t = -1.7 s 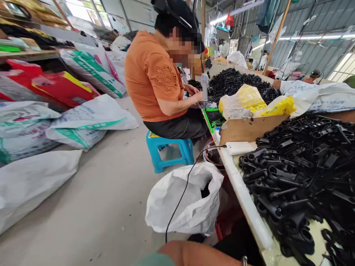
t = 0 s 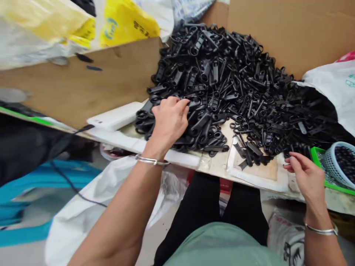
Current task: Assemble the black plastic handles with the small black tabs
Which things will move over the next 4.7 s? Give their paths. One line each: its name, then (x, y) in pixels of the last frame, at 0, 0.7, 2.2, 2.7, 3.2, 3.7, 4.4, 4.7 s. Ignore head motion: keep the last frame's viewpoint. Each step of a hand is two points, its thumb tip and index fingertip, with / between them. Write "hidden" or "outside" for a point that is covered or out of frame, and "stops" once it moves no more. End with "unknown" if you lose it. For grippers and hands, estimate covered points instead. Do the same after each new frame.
black plastic handle: hidden hidden (227, 166) (227, 159) (225, 162) (234, 160) (233, 162) (233, 163)
small black tab: hidden hidden hidden hidden hidden (249, 156) (235, 159) (235, 160)
left hand: (186, 107)/(190, 102) (197, 120)/(196, 114) (227, 166)/(226, 155) (220, 165)/(220, 151) (216, 169)/(215, 162) (226, 161)/(228, 159) (232, 165)/(235, 152) (233, 168)/(237, 155)
right hand: (290, 156)/(287, 154) (269, 137)/(272, 130) unknown

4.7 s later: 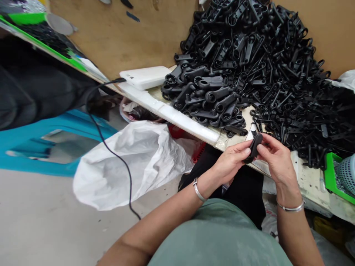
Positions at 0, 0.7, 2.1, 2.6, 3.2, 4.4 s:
black plastic handle: (254, 147) (252, 147) (261, 152) (259, 150) (248, 143) (200, 78)
left hand: (255, 150)/(258, 140) (251, 155)/(257, 142) (255, 162)/(259, 160) (252, 163)/(257, 162) (260, 150)/(258, 138) (202, 85)/(199, 69)
right hand: (256, 145)/(258, 135) (255, 145)/(254, 133) (252, 155)/(257, 151) (251, 154)/(255, 154) (251, 157)/(250, 152) (313, 149)/(309, 149)

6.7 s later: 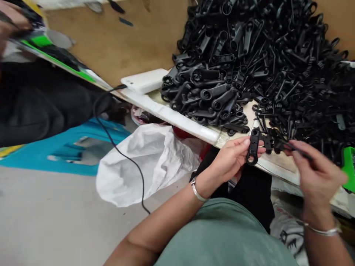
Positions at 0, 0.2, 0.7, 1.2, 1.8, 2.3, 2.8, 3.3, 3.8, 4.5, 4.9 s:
black plastic handle: (254, 146) (253, 148) (252, 146) (257, 146) (261, 152) (255, 142) (266, 153) (265, 153) (263, 148) (263, 132) (241, 104)
small black tab: (298, 151) (272, 146) (255, 140) hidden hidden hidden hidden hidden hidden hidden hidden
left hand: (254, 139)/(261, 142) (256, 142)/(264, 143) (256, 144)/(262, 137) (258, 155)/(265, 143) (257, 158)/(264, 150) (262, 145)/(263, 138) (257, 157)/(262, 151) (258, 158)/(264, 153) (259, 155)/(267, 149) (252, 146)/(259, 126) (240, 146)/(251, 134)
right hand: (286, 154)/(289, 145) (271, 152)/(269, 141) (260, 154)/(251, 138) (260, 143)/(258, 131) (260, 147)/(258, 141) (256, 153)/(261, 144) (263, 155)/(262, 151) (260, 153)/(261, 153) (261, 150)/(263, 143) (261, 135)/(261, 127) (247, 115)/(239, 112)

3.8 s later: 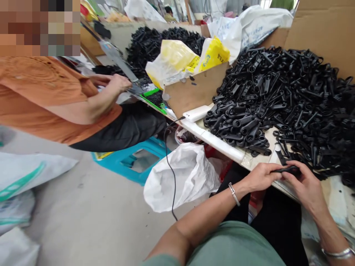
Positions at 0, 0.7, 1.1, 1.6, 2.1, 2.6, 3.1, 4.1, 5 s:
black plastic handle: (287, 170) (284, 153) (264, 130) hidden hidden hidden hidden hidden hidden
left hand: (283, 177)/(290, 171) (275, 166)/(280, 148) (263, 165)/(273, 155) (270, 169)/(278, 163) (270, 170)/(277, 167) (286, 175)/(294, 174) (287, 183)/(296, 182) (295, 181)/(303, 180) (299, 186)/(305, 184)
right hand: (284, 171)/(286, 165) (283, 156)/(282, 150) (269, 139)/(262, 136) (321, 160)/(315, 160) (297, 158)/(295, 157) outside (350, 179)/(345, 176) outside outside

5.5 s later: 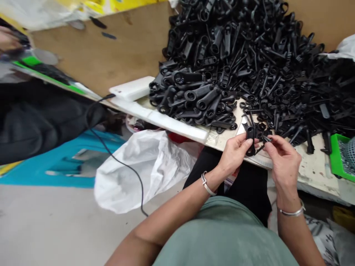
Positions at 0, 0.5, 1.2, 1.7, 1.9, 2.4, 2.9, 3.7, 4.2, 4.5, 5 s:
black plastic handle: (251, 140) (249, 140) (249, 146) (247, 136) (244, 135) (248, 139) (254, 145) (229, 124) (232, 100) hidden hidden
small black tab: (266, 139) (252, 135) hidden hidden hidden hidden hidden hidden hidden hidden hidden
left hand: (257, 138)/(259, 139) (249, 142)/(256, 134) (249, 155)/(256, 147) (249, 144)/(239, 126) (251, 140)/(243, 126) (250, 148)/(255, 142) (246, 156)/(253, 154) (229, 134)/(224, 113) (231, 139)/(237, 132) (237, 141)/(243, 137) (244, 140)/(247, 144)
right hand: (262, 142)/(265, 138) (251, 134)/(254, 130) (249, 140)/(247, 137) (263, 132)/(261, 135) (258, 137)/(255, 140) (247, 144)/(251, 130) (243, 147)/(250, 144) (236, 125)/(228, 122) (243, 111)/(230, 100) (310, 140)/(310, 136) (292, 155)/(290, 147)

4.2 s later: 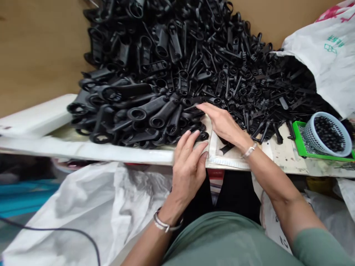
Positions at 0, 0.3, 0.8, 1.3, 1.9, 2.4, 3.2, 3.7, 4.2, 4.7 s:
black plastic handle: hidden hidden (259, 147) (215, 161) (207, 155) (211, 155) (208, 154) (228, 162) (222, 153) (206, 155)
small black tab: hidden hidden hidden hidden (233, 153) (219, 158) hidden hidden hidden hidden
left hand: (204, 153)/(209, 144) (211, 153)/(216, 147) (217, 153)/(223, 153) (213, 162)/(217, 155) (211, 160)/(215, 150) (215, 166)/(218, 155) (215, 163)/(215, 153) (223, 169)/(231, 162) (221, 159)/(222, 153) (207, 156)/(211, 151)
right hand: (212, 117)/(194, 109) (279, 133)/(279, 128) (267, 152)/(263, 145) (231, 144)/(233, 137) (234, 157)/(234, 149) (221, 160)/(219, 152) (218, 163)/(219, 154) (229, 164)/(224, 155) (223, 152)/(221, 143) (210, 158)/(208, 158)

